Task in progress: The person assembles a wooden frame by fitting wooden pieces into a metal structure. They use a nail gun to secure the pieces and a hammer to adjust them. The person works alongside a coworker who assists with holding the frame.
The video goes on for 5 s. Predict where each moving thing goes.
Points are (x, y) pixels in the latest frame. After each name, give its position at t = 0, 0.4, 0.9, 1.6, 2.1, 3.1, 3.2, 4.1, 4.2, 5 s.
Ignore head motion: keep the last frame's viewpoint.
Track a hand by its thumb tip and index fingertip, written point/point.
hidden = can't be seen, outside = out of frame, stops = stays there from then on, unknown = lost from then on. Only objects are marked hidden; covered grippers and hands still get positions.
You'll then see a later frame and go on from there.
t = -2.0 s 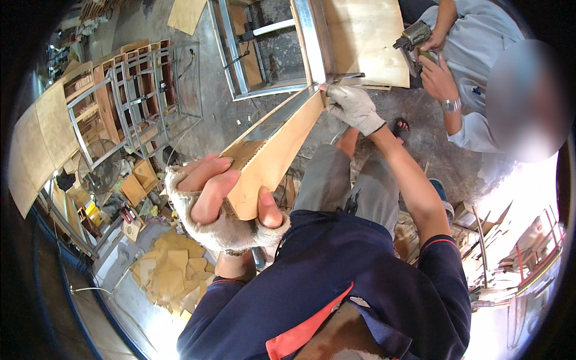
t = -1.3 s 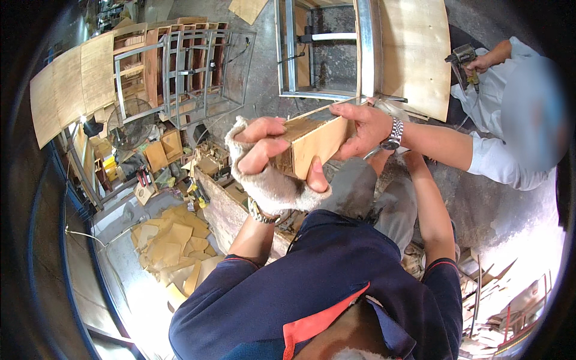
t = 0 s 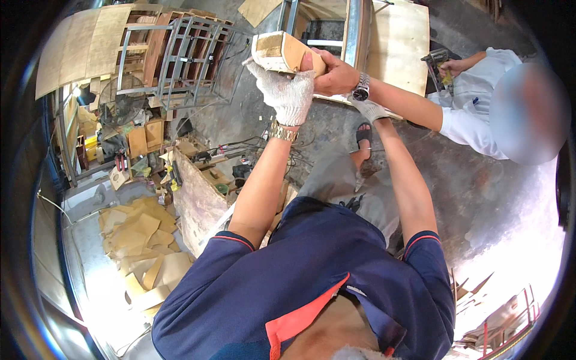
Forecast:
long shaped plywood piece: (295, 54) (301, 41) (303, 39) (309, 20) (304, 20) (313, 45) (316, 50) (307, 68) (302, 68) (293, 67)
left hand: (313, 56)/(261, 48) (316, 43)/(271, 39) (317, 42)/(274, 39) (330, 34)/(295, 30) (326, 28)/(295, 26) (334, 57)/(299, 45) (332, 57)/(299, 49) (315, 62)/(275, 49) (313, 60)/(266, 49) (298, 60)/(251, 54)
right hand: (328, 96)/(326, 77) (377, 139)/(387, 122) (406, 234)/(409, 235) (394, 110)/(397, 77) (295, 38)/(287, 2) (310, 66)/(313, 26) (312, 72)/(320, 28) (389, 128)/(392, 108) (398, 131)/(400, 113) (428, 146)/(426, 134)

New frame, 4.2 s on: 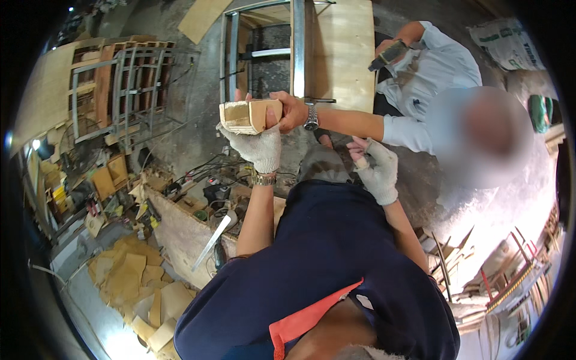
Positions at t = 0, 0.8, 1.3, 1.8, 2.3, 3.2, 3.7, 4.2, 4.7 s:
long shaped plywood piece: (261, 115) (251, 114) (240, 123) (241, 119) (245, 108) (247, 109) (254, 123) (254, 134) (255, 136)
left hand: (270, 106)/(224, 101) (256, 108)/(211, 108) (253, 115)/(212, 117) (259, 111)/(218, 110) (259, 104)/(218, 103) (257, 103)/(217, 102) (253, 120)/(216, 116) (257, 133)/(226, 128) (258, 135)/(231, 126)
right hand: (353, 154)/(353, 138) (381, 158)/(378, 145) (376, 155)/(373, 144) (375, 152)/(372, 139) (380, 149)/(377, 137) (366, 157)/(361, 140) (286, 134)/(265, 106) (285, 137)/(258, 118) (283, 135)/(257, 109)

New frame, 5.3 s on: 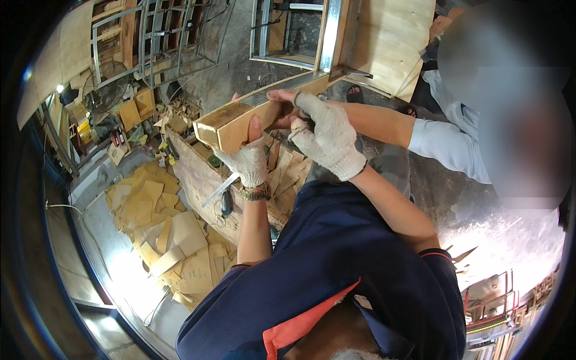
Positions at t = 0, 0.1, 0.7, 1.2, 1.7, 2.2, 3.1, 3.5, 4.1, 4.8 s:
long shaped plywood piece: (256, 119) (257, 117) (258, 105) (253, 102) (252, 102) (245, 101) (249, 105) (249, 104) (247, 103) (256, 95)
left hand: (254, 115)/(220, 103) (254, 113)/(219, 102) (250, 106)/(215, 99) (249, 103)/(211, 98) (247, 102)/(208, 98) unknown
right hand: (293, 123)/(279, 90) (287, 128)/(271, 100) (330, 83)/(327, 75) (322, 84)/(305, 67) (303, 79)/(312, 80) (308, 81)/(308, 78) (313, 79)/(310, 77) (317, 82)/(312, 77) (321, 87)/(313, 77) (361, 79)/(368, 71)

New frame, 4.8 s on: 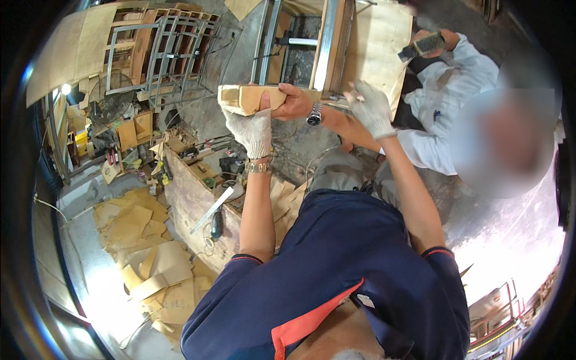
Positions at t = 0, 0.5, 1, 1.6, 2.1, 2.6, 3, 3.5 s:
long shaped plywood piece: (263, 98) (269, 83) (265, 77) (265, 73) (265, 74) (267, 76) (265, 74) (262, 78)
left hand: (267, 92)/(231, 87) (279, 84)/(245, 78) (279, 80)/(246, 73) (277, 87)/(251, 79) (280, 82)/(245, 73) (280, 80)/(243, 70) (280, 83)/(251, 78) (275, 84)/(243, 77)
right hand: (347, 93)/(353, 87) (383, 155)/(388, 152) (384, 151)/(385, 144) (383, 151)/(386, 143) (380, 153)/(382, 146) (377, 157)/(379, 148) (377, 158)/(380, 149) (373, 159)/(376, 153)

